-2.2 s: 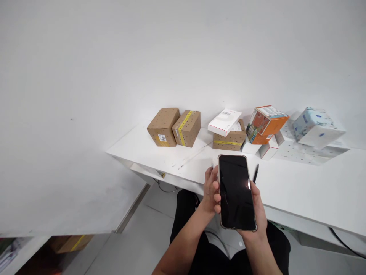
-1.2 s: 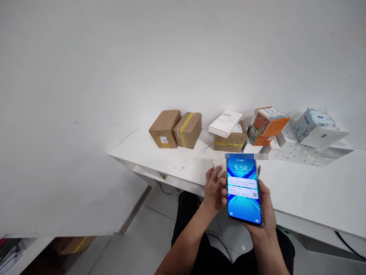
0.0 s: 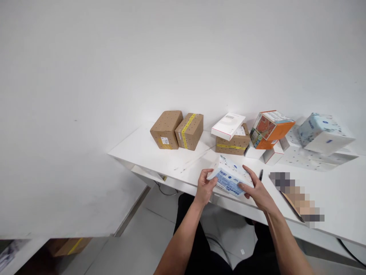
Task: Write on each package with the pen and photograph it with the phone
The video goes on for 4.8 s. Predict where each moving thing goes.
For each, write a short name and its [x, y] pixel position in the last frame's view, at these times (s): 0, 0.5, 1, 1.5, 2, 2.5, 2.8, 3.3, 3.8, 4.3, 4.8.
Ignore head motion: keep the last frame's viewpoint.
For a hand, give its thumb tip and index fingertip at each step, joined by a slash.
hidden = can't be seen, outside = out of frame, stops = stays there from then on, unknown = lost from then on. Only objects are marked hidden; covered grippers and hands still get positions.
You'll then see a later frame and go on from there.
small white and blue tissue pack: [230, 176] [243, 157] [247, 152] stops
cardboard box with yellow tape stripe: [189, 131] [192, 130] [193, 134] [215, 184] [230, 182] [237, 179] [234, 178] [234, 178] [240, 182] [239, 181] [236, 174]
left hand: [217, 179]/[214, 171] [197, 136]/[188, 125] [198, 143]/[190, 133] [197, 210]/[195, 185] [204, 192]/[201, 176] [207, 191]/[193, 170] [204, 190]/[194, 174] [202, 183]/[200, 176] [208, 189]/[204, 176] [207, 192]/[203, 180] [205, 192]/[202, 181]
right hand: [239, 182]/[242, 166] [249, 162]/[259, 153] [253, 177]/[255, 174] [250, 188]/[248, 181] [260, 195]/[251, 188] [262, 201]/[257, 195] [254, 204]/[252, 197] [261, 205]/[256, 196] [270, 205]/[262, 198] [265, 206]/[258, 200] [261, 200]/[260, 192]

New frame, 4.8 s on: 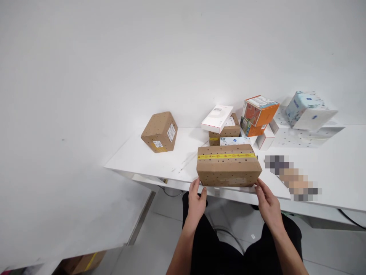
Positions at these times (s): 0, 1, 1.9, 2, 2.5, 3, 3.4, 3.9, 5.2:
smartphone in clear case: [290, 177] [290, 177] [290, 177] [290, 177] [290, 177] [290, 177] [290, 177] [284, 172] [239, 193]
cardboard box with yellow tape stripe: [228, 165] [228, 164] [222, 163] [222, 163] [222, 164] [223, 163] [223, 164] [224, 164] [221, 163]
black pen: hidden [304, 175] [259, 161] [258, 161] [256, 163] [280, 173] [256, 163] [250, 170] [250, 170]
left hand: [204, 187]/[200, 178] [232, 181]/[237, 170] [228, 174]/[230, 169] [228, 174]/[230, 170] [228, 174]/[229, 170] [228, 174]/[229, 170] [227, 174]/[229, 170] [227, 175]/[230, 169] [225, 182]/[228, 168]
right hand: [257, 186]/[256, 178] [293, 169]/[300, 173] [240, 155]/[239, 165] [239, 155]/[239, 166] [237, 156]/[238, 166] [267, 161]/[263, 159] [261, 168]/[255, 159] [275, 172]/[283, 165] [247, 177]/[228, 175]

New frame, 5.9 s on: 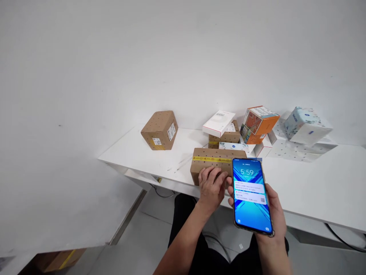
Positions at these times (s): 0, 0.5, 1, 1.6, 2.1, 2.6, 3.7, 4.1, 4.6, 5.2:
smartphone in clear case: [252, 195] [284, 183] [283, 188] [288, 191] stops
cardboard box with yellow tape stripe: [218, 167] [210, 166] [196, 157] [195, 132] stops
cardboard box with white shipping label: [160, 130] [160, 130] [160, 130] [160, 130] [160, 128] hidden [215, 180] [224, 177] [224, 173] [225, 173]
black pen: [245, 177] [245, 177] [245, 177] [245, 177] [245, 177] [245, 177] hidden hidden hidden [258, 174]
left hand: [224, 180]/[227, 174] [211, 177]/[212, 175] [197, 174]/[188, 159] [189, 144]/[185, 130] [166, 135]/[151, 128] unknown
right hand: [263, 182]/[240, 174] [276, 184]/[283, 176] [270, 182]/[273, 177] [261, 187]/[260, 185] [263, 188]/[262, 186] [264, 189]/[262, 186] [250, 204]/[249, 189] [254, 198]/[254, 184] [260, 186]/[256, 178] [258, 185]/[250, 183]

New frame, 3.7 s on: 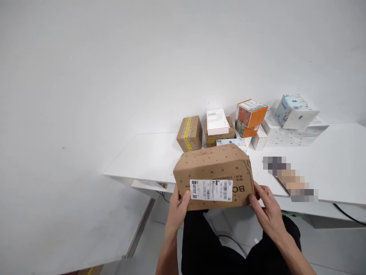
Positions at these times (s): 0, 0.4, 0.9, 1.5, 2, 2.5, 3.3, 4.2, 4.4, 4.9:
cardboard box with white shipping label: [213, 177] [221, 173] [222, 169] [222, 169] [225, 169] [227, 170] [224, 165] stops
black pen: hidden hidden hidden [258, 165] [288, 170] [256, 147] [261, 142] [256, 143] stops
left hand: [188, 191]/[185, 179] [189, 181]/[189, 171] [192, 180]/[186, 169] [192, 180]/[190, 170] [195, 180]/[194, 171] [216, 164]/[219, 162] [221, 161]/[223, 162] stops
right hand: [251, 195]/[249, 180] [254, 189]/[253, 175] [260, 176]/[255, 169] [258, 176]/[251, 175] [278, 165]/[280, 168] [253, 140]/[246, 146] [242, 140]/[240, 144] [239, 144]/[239, 148] stops

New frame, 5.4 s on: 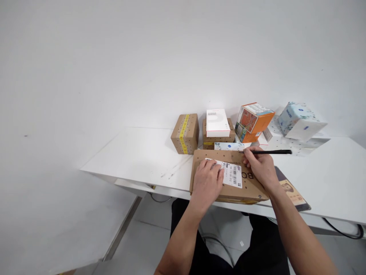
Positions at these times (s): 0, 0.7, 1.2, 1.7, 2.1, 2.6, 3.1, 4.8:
smartphone in clear case: [289, 189] [289, 189] [284, 187] [299, 201] [300, 196] [244, 178] [245, 177] [290, 178]
left hand: [223, 170]/[223, 170] [222, 169]/[223, 171] [223, 170]/[223, 171] [223, 170]/[223, 170] [223, 170]/[223, 171] [216, 176]/[222, 173] [218, 173]/[223, 172] [223, 171]/[223, 171]
right hand: [245, 150]/[245, 154] [256, 182]/[254, 177] [271, 184]/[281, 179] [302, 193]/[293, 184] [312, 184]/[272, 169] [250, 167]/[231, 165] [250, 166]/[233, 163] [283, 178]/[292, 173]

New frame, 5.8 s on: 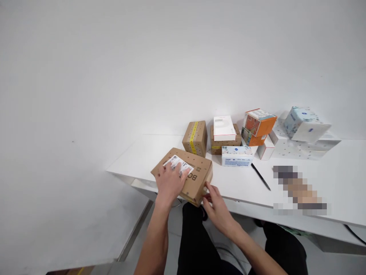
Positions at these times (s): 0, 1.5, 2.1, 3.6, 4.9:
cardboard box with yellow tape stripe: [195, 138] [197, 137] [194, 161] [245, 189] [238, 171]
cardboard box with white shipping label: [182, 176] [172, 140] stops
left hand: [186, 169]/[181, 163] [194, 145]/[190, 135] [190, 172]/[184, 162] unknown
right hand: [204, 197]/[203, 180] [234, 182]/[232, 182] [235, 182]/[233, 181] [287, 208]/[278, 196] [256, 191]/[257, 184]

